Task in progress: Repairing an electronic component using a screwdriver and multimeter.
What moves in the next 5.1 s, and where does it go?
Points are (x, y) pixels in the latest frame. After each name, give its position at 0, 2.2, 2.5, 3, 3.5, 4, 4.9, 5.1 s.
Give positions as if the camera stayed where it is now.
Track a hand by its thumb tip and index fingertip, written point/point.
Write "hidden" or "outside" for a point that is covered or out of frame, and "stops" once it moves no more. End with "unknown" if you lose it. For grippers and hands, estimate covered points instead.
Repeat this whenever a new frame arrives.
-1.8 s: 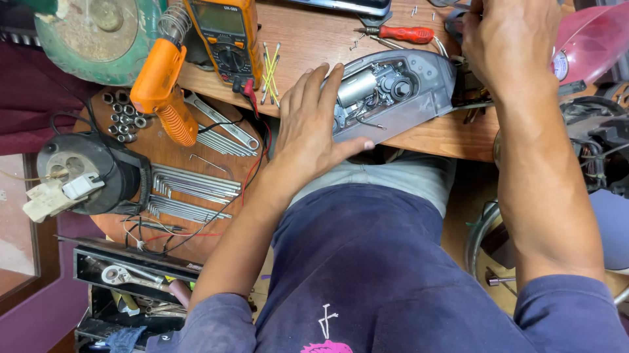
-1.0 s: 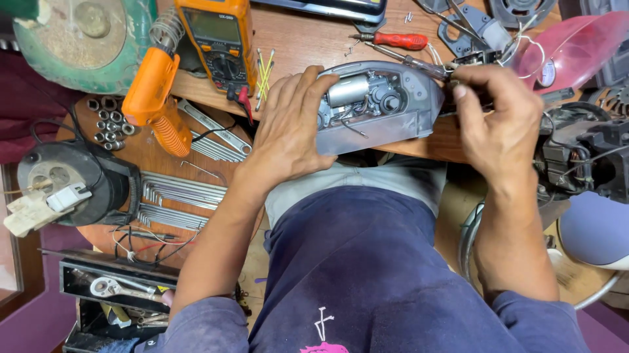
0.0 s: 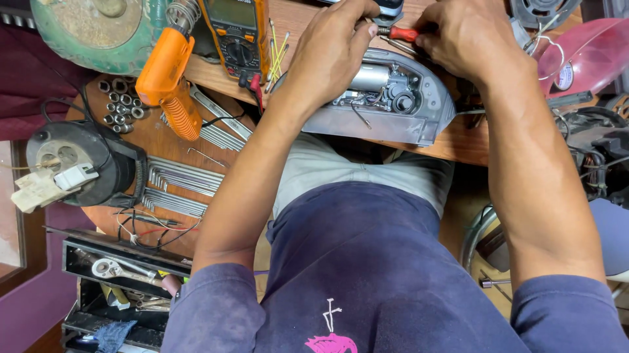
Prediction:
grey plastic housing with silver motor: (369, 98) (369, 98) (376, 105) (375, 119) (377, 114) (380, 108) (370, 111) (372, 110)
red-handled screwdriver: (397, 33) (526, 62) (495, 70) (498, 96) (495, 93) (493, 82) (417, 99) (429, 94)
right hand: (421, 38)/(419, 28) (499, 86)/(504, 60) (470, 106)/(480, 77) (477, 128)/(488, 98) (475, 124)/(487, 95) (480, 114)/(494, 83) (426, 117)/(446, 102) (444, 109)/(459, 98)

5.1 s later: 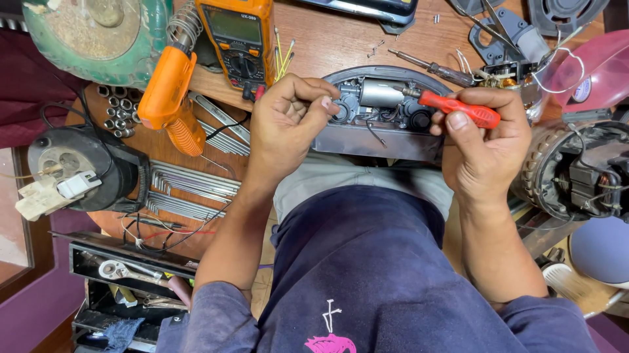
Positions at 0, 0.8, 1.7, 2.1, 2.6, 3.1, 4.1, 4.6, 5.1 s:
red-handled screwdriver: (442, 103) (424, 118) (399, 30) (349, 97) (333, 114) (317, 115) (342, 108) (347, 101) (344, 110)
small metal screw: hidden (351, 121) hidden hidden hidden hidden (358, 90) (353, 86) (362, 94)
left hand: (328, 100)/(324, 105) (345, 117)/(336, 101) (322, 93)/(330, 82) (346, 95)/(348, 83) (336, 109)/(336, 98) (321, 112)/(320, 102) (350, 88)/(364, 100) (343, 84)/(359, 76) (353, 92)/(363, 103)
right hand: (455, 112)/(471, 101) (432, 119)/(454, 103) (407, 40)/(414, 28) (375, 142)/(383, 133) (435, 352)/(443, 310) unknown

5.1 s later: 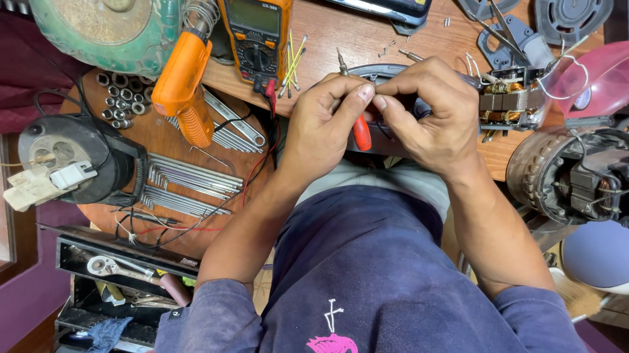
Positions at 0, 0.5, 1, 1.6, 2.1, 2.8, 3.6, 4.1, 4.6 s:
red-handled screwdriver: (356, 108) (326, 100) (350, 100) (418, 100) (434, 114) (432, 114) (419, 111) (409, 108) (408, 107)
small metal screw: (374, 92) (380, 104) (384, 114) (367, 94) (372, 113) (373, 114) (368, 111) hidden hidden
left hand: (367, 90)/(374, 101) (345, 115)/(355, 103) (376, 112)/(384, 106) (361, 100)/(364, 90) (366, 112)/(370, 107) (365, 115)/(370, 110) (364, 115)/(369, 110) (360, 118)/(363, 114) (360, 118)/(360, 115)
right hand: (377, 93)/(379, 89) (376, 115)/(377, 115) (390, 111)/(387, 112) (433, 119)/(445, 99) (461, 116)/(463, 102) (461, 115)/(462, 102) (433, 113)/(440, 95) (418, 109)/(423, 93) (410, 107)/(417, 92)

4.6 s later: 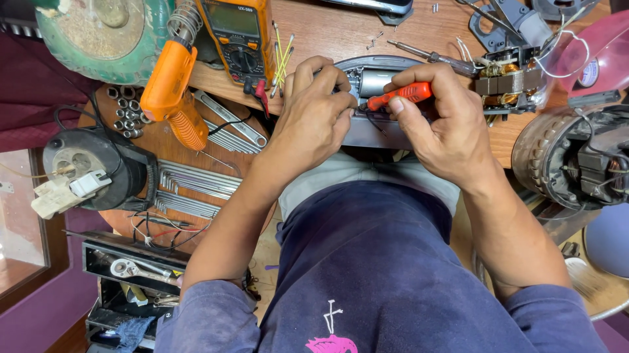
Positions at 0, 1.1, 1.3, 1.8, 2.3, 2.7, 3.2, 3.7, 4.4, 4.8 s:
red-handled screwdriver: (391, 98) (380, 121) (378, 122) (377, 123) (374, 123) (373, 121) (371, 120) (368, 119) (366, 106) (369, 102)
left hand: (350, 113)/(350, 111) (338, 127)/(354, 107) (337, 128)/(354, 107) (339, 127)/(353, 107) (333, 127)/(354, 106) (333, 131)/(353, 108) (334, 129)/(353, 109) (334, 126)/(353, 109) (347, 112)/(352, 101) (337, 107)/(350, 97)
right hand: (393, 98)/(400, 83) (381, 130)/(381, 114) (379, 132)/(378, 116) (377, 134)/(377, 117) (374, 136)/(372, 119) (374, 133)/(369, 116) (373, 132)/(366, 115) (371, 130)/(366, 114) (353, 116)/(359, 95) (359, 113)/(366, 91)

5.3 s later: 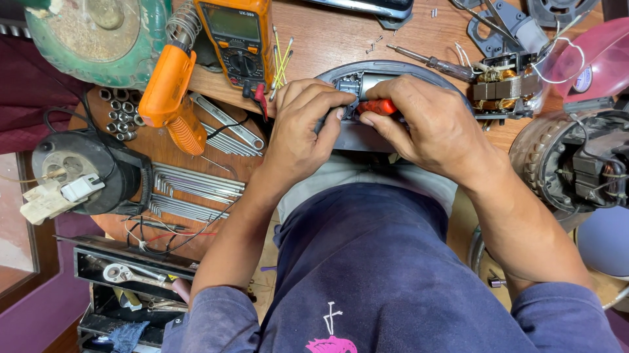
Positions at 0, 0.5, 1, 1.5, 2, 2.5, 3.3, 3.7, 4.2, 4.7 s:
red-handled screwdriver: (374, 107) (374, 109) (377, 111) (387, 110) (385, 112) (386, 109) (384, 109) (381, 111) stops
left hand: (340, 111)/(353, 101) (340, 111)/(353, 101) (342, 111)/(354, 100) (353, 117)/(355, 104) (352, 117)/(353, 111) (355, 117)/(355, 112) (355, 117)/(351, 116) (356, 116)/(355, 113) (358, 118)/(359, 108) (327, 131)/(354, 101)
right hand: (364, 118)/(373, 97) (364, 119)/(371, 99) (369, 122)/(377, 97) (381, 124)/(392, 94) (380, 123)/(389, 96) (383, 117)/(391, 92) (381, 119)/(387, 93) (379, 118)/(384, 99) (378, 116)/(385, 99) (372, 117)/(380, 103)

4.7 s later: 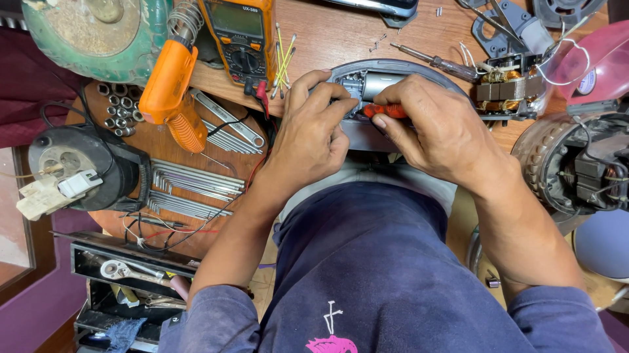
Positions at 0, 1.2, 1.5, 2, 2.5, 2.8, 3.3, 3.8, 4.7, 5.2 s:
red-handled screwdriver: (381, 111) (371, 111) (372, 106) (369, 107) (367, 106) (365, 104) (361, 109) (357, 115) (362, 116) (362, 113)
left hand: (330, 131)/(358, 101) (353, 123)/(360, 101) (364, 122)/(362, 103) (359, 118)/(366, 95) (358, 122)/(364, 92) (348, 120)/(359, 100) (345, 125)/(358, 96) (347, 125)/(356, 98) (341, 120)/(360, 108) (344, 127)/(367, 100)
right hand: (376, 116)/(384, 102) (361, 118)/(375, 101) (351, 122)/(386, 102) (365, 116)/(377, 102) (360, 113)/(382, 100) (344, 114)/(383, 97) (343, 115)/(382, 100) (328, 127)/(378, 104) (344, 138)/(362, 99) (355, 122)/(372, 108)

